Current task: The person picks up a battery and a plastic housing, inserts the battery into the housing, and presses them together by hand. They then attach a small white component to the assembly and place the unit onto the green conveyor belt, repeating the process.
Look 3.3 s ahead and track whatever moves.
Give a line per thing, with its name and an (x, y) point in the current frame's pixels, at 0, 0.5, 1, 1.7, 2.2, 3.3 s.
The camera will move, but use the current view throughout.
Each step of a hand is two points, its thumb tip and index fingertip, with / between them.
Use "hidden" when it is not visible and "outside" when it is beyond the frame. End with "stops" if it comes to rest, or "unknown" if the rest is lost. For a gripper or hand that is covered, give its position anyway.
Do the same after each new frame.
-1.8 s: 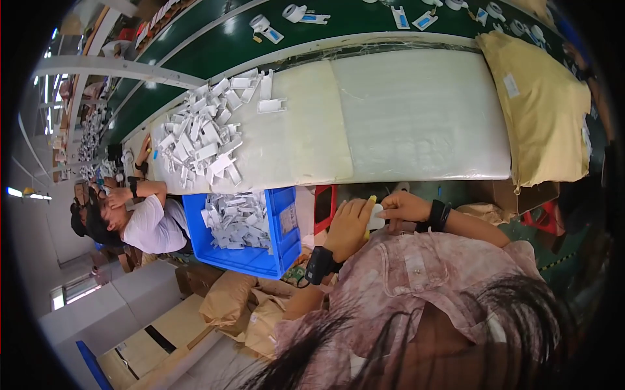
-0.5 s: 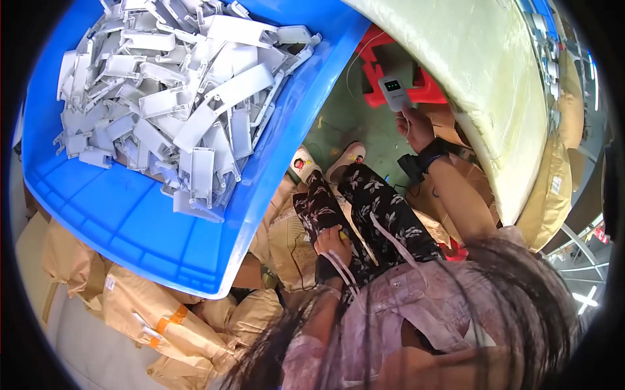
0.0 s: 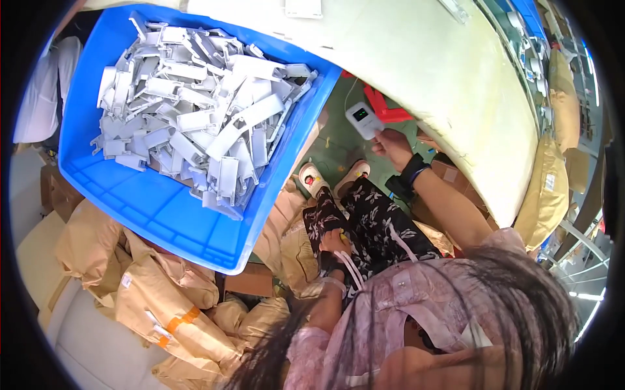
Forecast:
small white device with screen: (364, 120) (309, 149) hidden hidden (252, 159) hidden
left hand: (343, 238)/(340, 230) (342, 239)/(340, 233) (343, 241)/(339, 233) (325, 237)/(322, 227) (305, 230)/(301, 223) outside
right hand: (376, 131)/(374, 138) (303, 139)/(308, 132) (391, 125)/(397, 123) (408, 143)/(402, 145) (378, 195)/(369, 200) (545, 130)/(535, 123)

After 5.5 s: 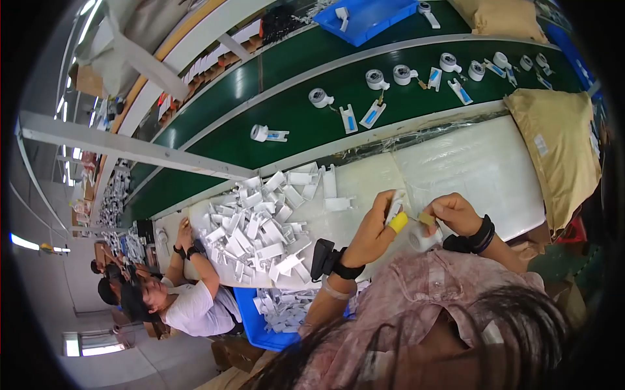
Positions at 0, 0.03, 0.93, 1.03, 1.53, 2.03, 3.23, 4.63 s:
white mini fan assembly with blue battery: (415, 226) (416, 226) (436, 179) (445, 188) stops
white mini fan assembly with blue battery: (264, 134) (264, 134) (264, 134) (264, 134) (280, 128) (427, 96) (440, 164) (440, 164)
white mini fan assembly with blue battery: (477, 70) (477, 70) (477, 70) (477, 70) (466, 73) (456, 88) (502, 172) (502, 172)
left hand: (400, 220)/(398, 199) (401, 219)/(401, 198) (299, 162)/(295, 155) (272, 157)/(266, 154) (290, 129)/(289, 129) (407, 112)/(404, 105) (415, 123)/(410, 110) (413, 150)/(417, 137)
right hand: (436, 208)/(421, 209) (436, 212)/(424, 214) (437, 175)/(438, 170) (442, 157)/(443, 148) (472, 79)/(479, 72) (445, 96)/(449, 87) (495, 73)/(503, 68) (502, 161)/(501, 151)

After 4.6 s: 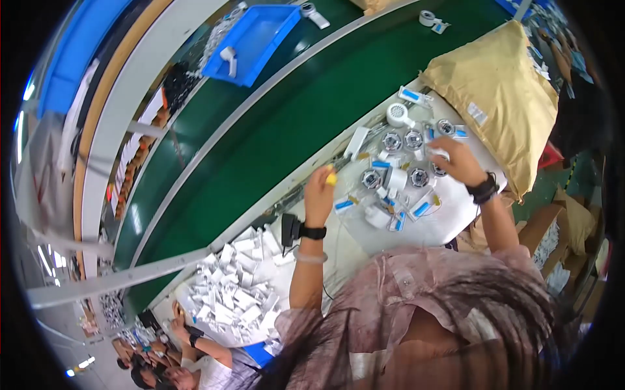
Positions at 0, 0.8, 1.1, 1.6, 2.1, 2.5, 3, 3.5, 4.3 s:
white mini fan assembly with blue battery: (375, 214) (373, 222) (359, 236) (326, 273) (332, 282) (337, 283) (338, 282) (330, 283) (322, 284)
left hand: (334, 183)/(333, 168) (363, 209)/(357, 201) (348, 231)/(337, 219) (327, 268)/(327, 253) (338, 269)/(333, 252) (347, 273)/(337, 256) (353, 275)/(343, 256) (349, 269)/(344, 252) (343, 266)/(342, 251)
right hand: (433, 159)/(429, 148) (369, 215)/(375, 216) (372, 241)/(374, 237) (347, 257)/(345, 253) (353, 272)/(350, 274) (355, 268)/(349, 270) (359, 266)/(352, 269) (356, 263)/(349, 266) (354, 265)/(347, 268)

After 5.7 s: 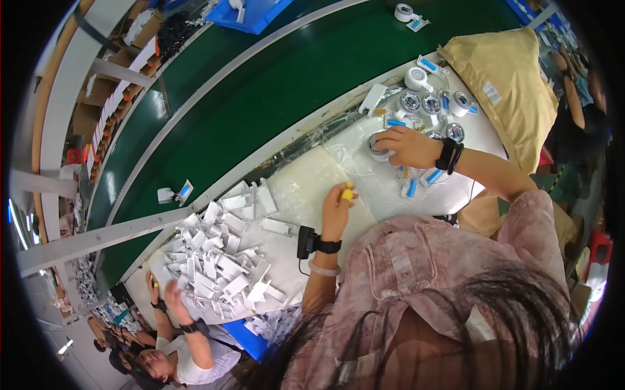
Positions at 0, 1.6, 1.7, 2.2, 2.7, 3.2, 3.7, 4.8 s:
white mini fan assembly with blue battery: (380, 146) (351, 221) (349, 221) (354, 216) (363, 219) (368, 216) (369, 220) (371, 221)
left hand: (347, 194)/(349, 183) (353, 223)/(345, 202) (347, 214)/(345, 198) (357, 219)/(349, 196) (364, 225)/(360, 196) (371, 225)/(365, 196) (374, 223)/(367, 198) (376, 220)/(368, 195)
right hand: (396, 160)/(390, 157) (375, 214)/(374, 208) (376, 201)/(376, 197) (380, 213)/(378, 209) (380, 216)/(379, 214) (383, 216)/(381, 214) stops

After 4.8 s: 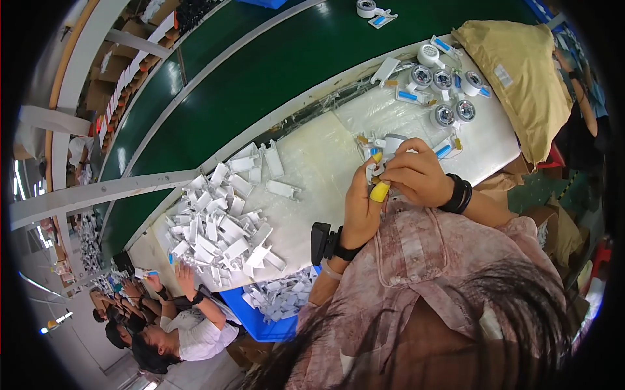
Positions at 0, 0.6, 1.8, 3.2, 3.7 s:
white mini fan assembly with blue battery: (375, 175) (373, 177) (370, 185) (188, 135) (188, 135)
white mini fan assembly with blue battery: (392, 142) (392, 142) (392, 142) (370, 157) (363, 166)
left hand: (381, 182)/(375, 156) (381, 184)/(378, 162) (378, 190)/(376, 176) (374, 166)/(362, 145) (369, 177)/(363, 164)
right hand: (390, 182)/(385, 176) (390, 185)/(386, 179) (390, 189)/(383, 187) (376, 161)/(380, 157) (388, 165)/(389, 157)

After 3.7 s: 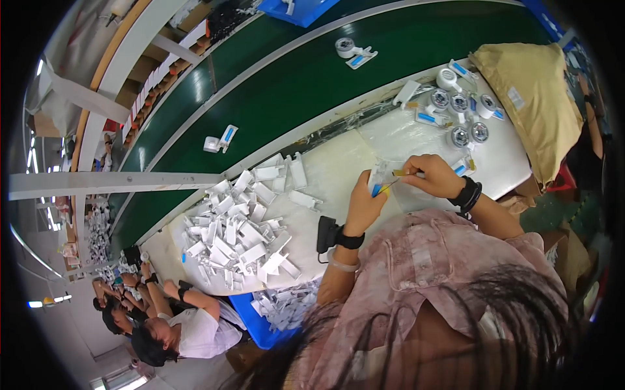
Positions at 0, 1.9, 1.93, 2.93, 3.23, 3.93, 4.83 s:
white mini fan assembly with blue battery: (383, 181) (397, 182) (396, 183) (397, 184) (394, 179) (395, 184) (401, 190)
left hand: (388, 192)/(383, 180) (395, 199)/(397, 176) (396, 199)/(397, 175) (394, 193)/(395, 179) (397, 196)/(396, 178) (392, 195)/(394, 179) (396, 208)/(395, 184)
right hand: (406, 181)/(407, 174) (412, 189)/(408, 185) (412, 189)/(408, 185) (406, 196)/(405, 188) (405, 196)/(402, 190) (404, 195)/(401, 191) (407, 201)/(404, 198)

